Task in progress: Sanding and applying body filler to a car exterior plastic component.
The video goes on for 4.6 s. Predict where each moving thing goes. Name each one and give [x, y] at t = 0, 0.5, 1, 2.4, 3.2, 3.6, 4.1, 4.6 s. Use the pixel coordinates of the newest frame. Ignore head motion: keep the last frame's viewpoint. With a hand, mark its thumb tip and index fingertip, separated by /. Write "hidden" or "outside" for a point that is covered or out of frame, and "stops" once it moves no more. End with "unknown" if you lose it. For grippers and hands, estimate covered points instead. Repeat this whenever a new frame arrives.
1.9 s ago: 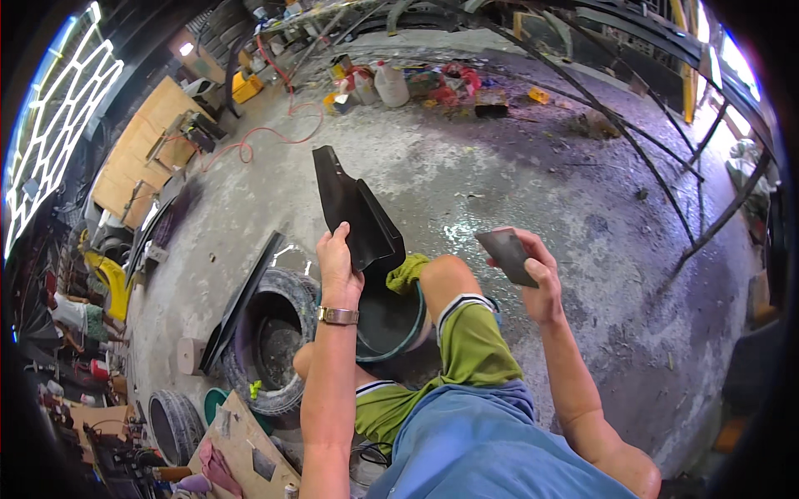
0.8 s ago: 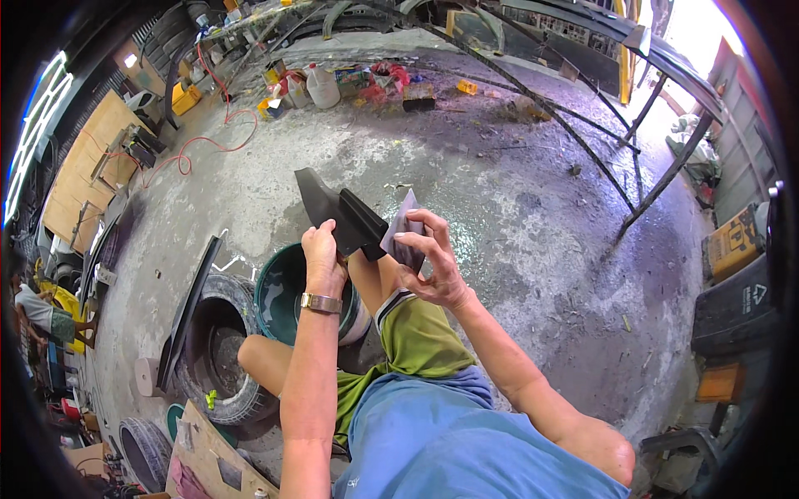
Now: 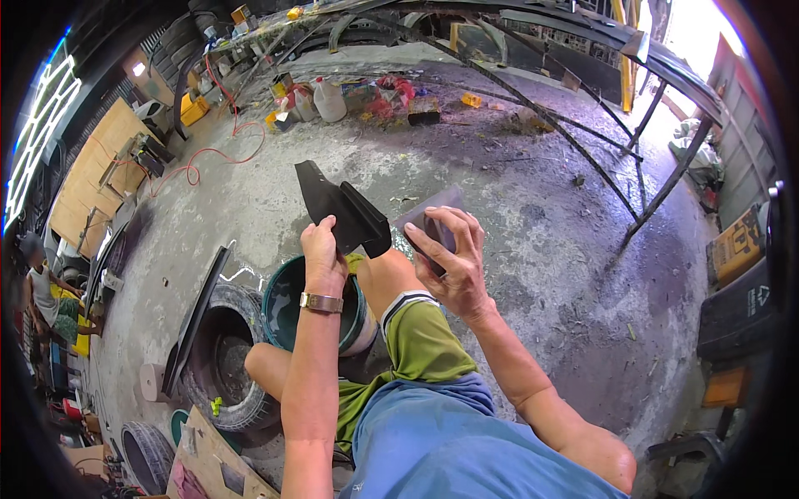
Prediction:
long black plastic car trim: [342, 212] [335, 214] [328, 216] [285, 319] [250, 348] [240, 348] [247, 347] [240, 350]
square metal filler spreader: [429, 225] [411, 224] [399, 217] [472, 240] [479, 216] [471, 210] [361, 293] [359, 309]
left hand: [331, 210]/[334, 213] [320, 214]/[324, 216] [314, 216]/[318, 218] [347, 314]/[339, 313] [278, 337]/[270, 338] [259, 340]/[257, 339] [263, 343]/[263, 340] [308, 391]/[305, 391]
right hand: [420, 259]/[410, 230] [405, 264]/[389, 239] [390, 257]/[374, 232] [495, 228]/[478, 219] [499, 201]/[481, 194] [496, 194]/[477, 187] [379, 268]/[361, 273] [364, 299]/[353, 295]

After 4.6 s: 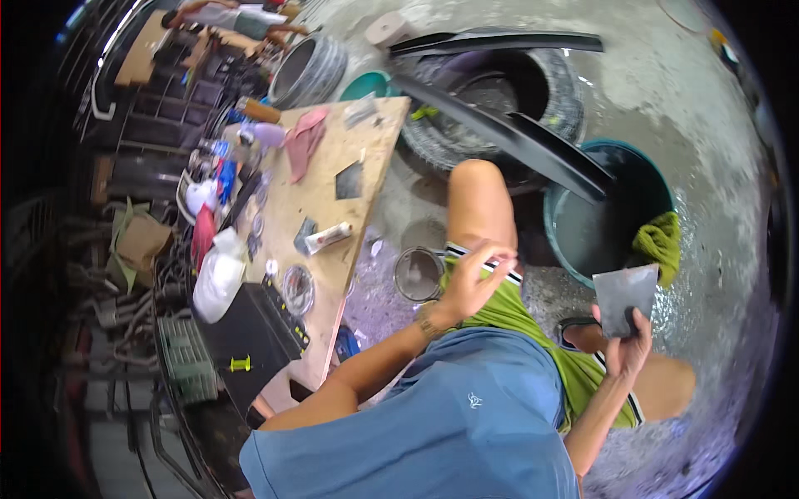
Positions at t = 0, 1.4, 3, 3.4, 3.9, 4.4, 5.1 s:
square metal filler spreader: [624, 299] [520, 263] [584, 239] [625, 271] [627, 211] [607, 274] [614, 292]
square metal filler spreader: [350, 181] [335, 187] [533, 208] [553, 230] [605, 243] [592, 226] [592, 265]
left hand: [511, 265]/[509, 257] [333, 199]/[322, 182] [506, 202]/[508, 178] [530, 212]/[555, 199] [586, 242]/[593, 244] [566, 232]/[557, 191] [587, 289]/[600, 263]
right hand: [637, 313]/[637, 280] [529, 274]/[529, 230] [576, 283]/[559, 245] [639, 287]/[642, 257] [601, 285]/[592, 275] [624, 282]/[631, 267] [630, 271]/[636, 277]

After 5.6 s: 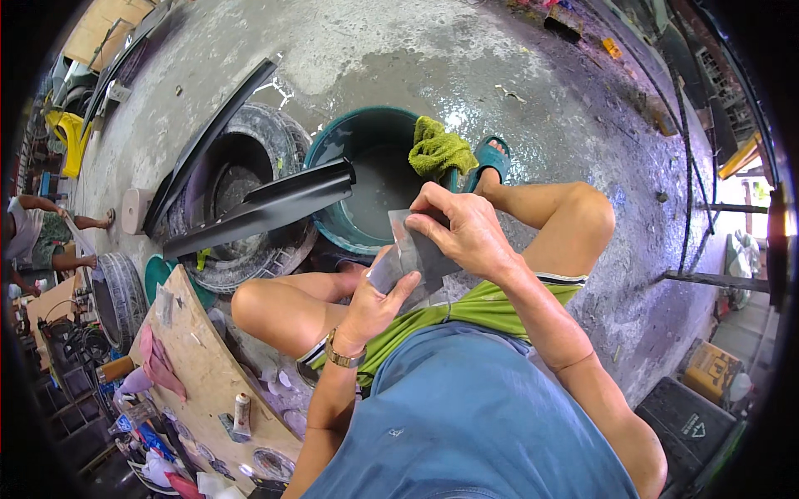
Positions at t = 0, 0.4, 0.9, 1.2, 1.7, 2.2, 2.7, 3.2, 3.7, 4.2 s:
square metal filler spreader: [421, 242] [461, 250] [431, 243] [477, 208] [452, 216] [448, 202] [415, 236] [435, 231] [435, 253] [471, 213]
square metal filler spreader: [392, 272] [384, 252] [373, 240] [385, 243] [409, 247] [363, 250] [368, 243] [384, 244] [392, 268] [363, 244]
left hand: [416, 277]/[411, 245] [389, 257]/[386, 233] [382, 244]/[383, 229] [437, 240]/[437, 221] [429, 263]/[428, 248] [365, 250]/[360, 221] [344, 245]/[389, 223] [412, 257]/[408, 238] [424, 292]/[428, 273] [372, 269]/[360, 237]
right hand: [415, 219]/[423, 211] [461, 220]/[458, 223] [439, 213]/[443, 213] [466, 186]/[466, 182] [460, 179]/[462, 176] [450, 179]/[441, 183] [419, 204]/[422, 204] [431, 202]/[440, 199] [425, 227]/[433, 220] [487, 182]/[478, 186]

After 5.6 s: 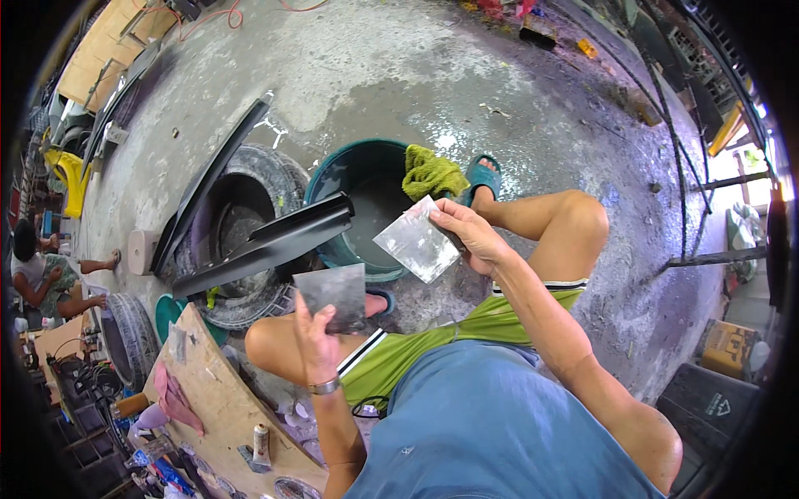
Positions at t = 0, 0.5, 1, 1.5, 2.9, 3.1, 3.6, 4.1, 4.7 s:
square metal filler spreader: [418, 240] [394, 242] [423, 260] [423, 271] [418, 259] [433, 294] [400, 295] [435, 262] [463, 219]
square metal filler spreader: [332, 296] [400, 285] [360, 250] [367, 283] [380, 296] [383, 283] [376, 290] [390, 280] [385, 275]
left hand: [329, 308]/[312, 280] [383, 281]/[378, 259] [365, 269]/[352, 253] [372, 287]/[373, 270] [395, 299]/[398, 280] [388, 282]/[389, 266] [379, 291]/[393, 263] [414, 291]/[405, 273] [391, 300]/[379, 256]
right hand: [432, 210]/[424, 213] [423, 226]/[405, 225] [436, 254]/[435, 243] [429, 261]/[425, 248] [413, 231]/[416, 234] [428, 264]/[436, 271] [391, 267]/[396, 268] [422, 236]/[435, 229] [477, 196]/[469, 192]

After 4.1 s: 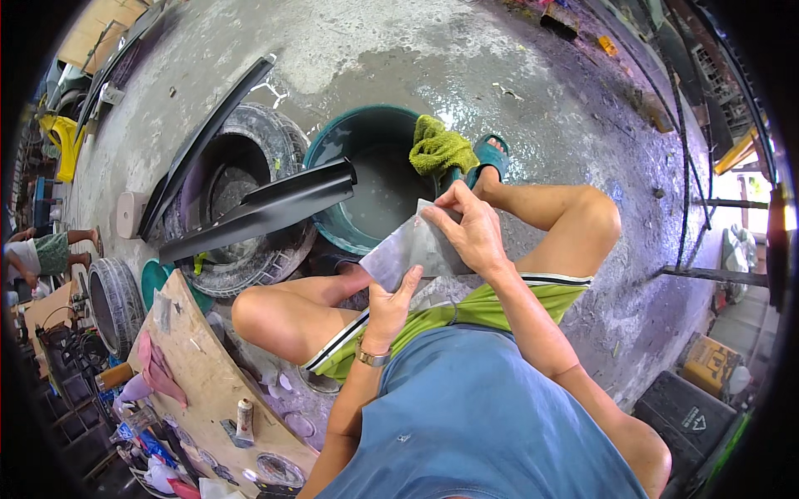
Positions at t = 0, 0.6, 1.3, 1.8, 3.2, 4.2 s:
square metal filler spreader: [439, 241] [475, 198] [416, 262] [428, 224] [425, 217] [262, 315]
square metal filler spreader: [390, 256] [384, 250] [368, 256] [352, 268] [360, 280] [229, 431]
left hand: [414, 269]/[406, 249] [389, 276]/[380, 229] [366, 266]/[361, 232] [340, 260]/[348, 251] [367, 283]/[370, 269] [232, 452]/[233, 444]
right hand: [428, 211]/[442, 206] [492, 176]/[484, 171] [417, 235]/[406, 235] [440, 227]/[433, 209] [433, 215]/[427, 196] [247, 297]/[243, 285]

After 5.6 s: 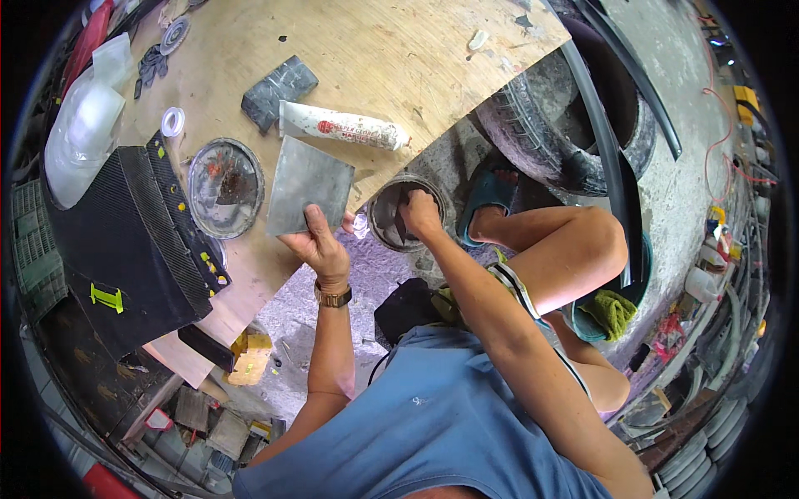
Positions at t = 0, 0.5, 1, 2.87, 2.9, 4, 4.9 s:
square metal filler spreader: [404, 217] [448, 239] [406, 213] [496, 249] [494, 244] [480, 211] [453, 170]
square metal filler spreader: [308, 188] [297, 198] [283, 193] [410, 216] [412, 217] [352, 192] [317, 69]
left hand: [311, 206]/[283, 198] [292, 214]/[271, 187] [272, 211]/[262, 197] [379, 215]/[391, 191] [383, 214]/[395, 191] [327, 187]/[329, 167] [284, 72]/[303, 58]
right hand: [402, 206]/[406, 201] [463, 235]/[464, 213] [407, 207]/[407, 203] [526, 282]/[505, 260] [524, 279]/[503, 259] [522, 258]/[478, 226] [476, 196]/[464, 171]

